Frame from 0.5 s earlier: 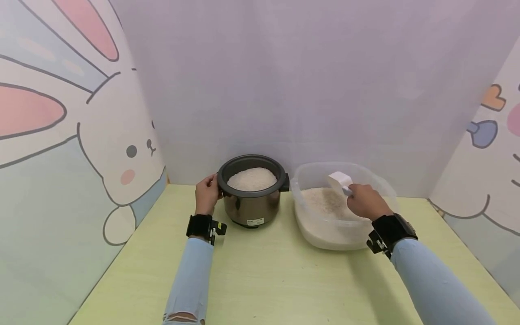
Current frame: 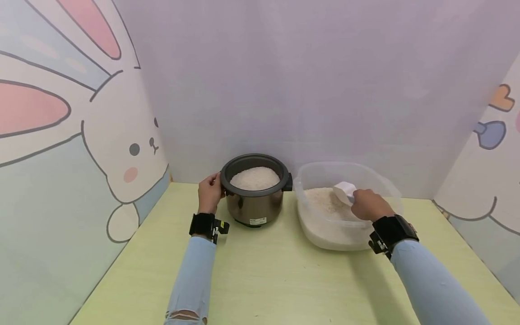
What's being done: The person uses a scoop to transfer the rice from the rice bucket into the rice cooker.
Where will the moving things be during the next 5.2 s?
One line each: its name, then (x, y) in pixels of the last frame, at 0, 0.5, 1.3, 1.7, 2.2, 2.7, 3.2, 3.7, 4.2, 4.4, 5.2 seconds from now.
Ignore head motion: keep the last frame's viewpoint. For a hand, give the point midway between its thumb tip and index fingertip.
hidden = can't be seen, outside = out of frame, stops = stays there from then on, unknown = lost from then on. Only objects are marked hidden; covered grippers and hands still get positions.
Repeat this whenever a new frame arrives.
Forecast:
white plastic scoop with blue-gray handle: (346, 194) (340, 203) (328, 210) (327, 211) (327, 211) (325, 209) (325, 204) (325, 198) (329, 184) (330, 177) (298, 148)
right hand: (358, 205) (354, 212) (339, 217) (335, 217) (336, 218) (335, 213) (335, 208) (339, 204) (343, 192) (345, 185) (312, 159)

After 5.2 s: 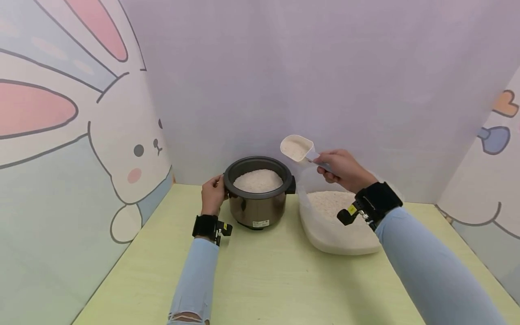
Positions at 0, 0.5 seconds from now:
white plastic scoop with blue-gray handle: (302, 151) (285, 149)
right hand: (316, 161) (295, 160)

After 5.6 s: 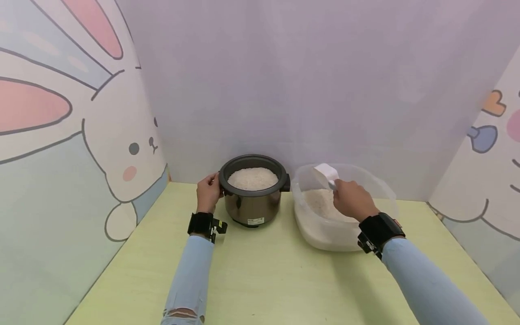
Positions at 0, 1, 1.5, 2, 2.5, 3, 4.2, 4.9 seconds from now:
white plastic scoop with blue-gray handle: (327, 177) (351, 201) (351, 205) (344, 207) (336, 209) (325, 210) (321, 206) (320, 200)
right hand: (338, 191) (366, 209) (365, 209) unknown

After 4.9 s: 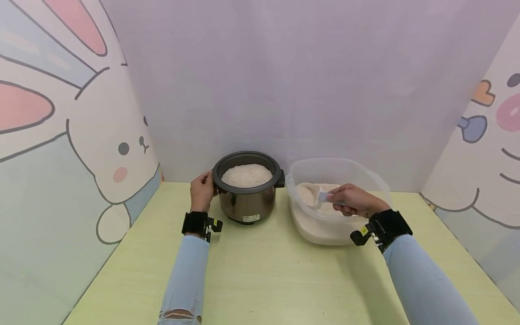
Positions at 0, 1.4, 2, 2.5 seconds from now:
white plastic scoop with blue-gray handle: (314, 195) (319, 178) (294, 159) (280, 163)
right hand: (329, 199) (332, 183) (310, 168) (294, 171)

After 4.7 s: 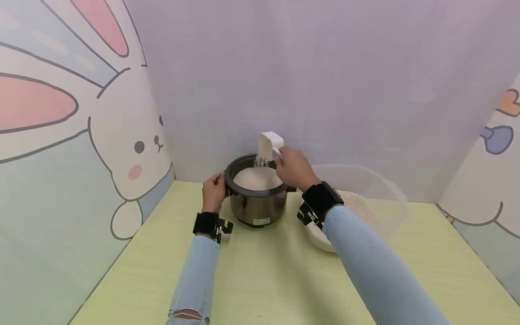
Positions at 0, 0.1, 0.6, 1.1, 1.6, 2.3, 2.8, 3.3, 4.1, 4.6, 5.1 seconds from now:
white plastic scoop with blue-gray handle: hidden (273, 145) (277, 142) (283, 146) (281, 147) (277, 152) (284, 154) (328, 163) (356, 190) (350, 199) (336, 206)

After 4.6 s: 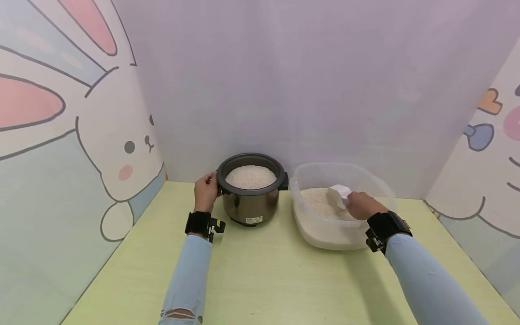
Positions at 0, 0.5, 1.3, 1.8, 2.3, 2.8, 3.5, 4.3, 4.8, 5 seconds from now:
white plastic scoop with blue-gray handle: (341, 197) (327, 203) (322, 209) (324, 209) (322, 206) (322, 199) (326, 185) (322, 153) (294, 142) (287, 142)
right hand: (350, 206) (338, 210) (332, 213) (332, 211) (333, 207) (335, 201) (344, 190) (334, 160) (307, 152) (300, 152)

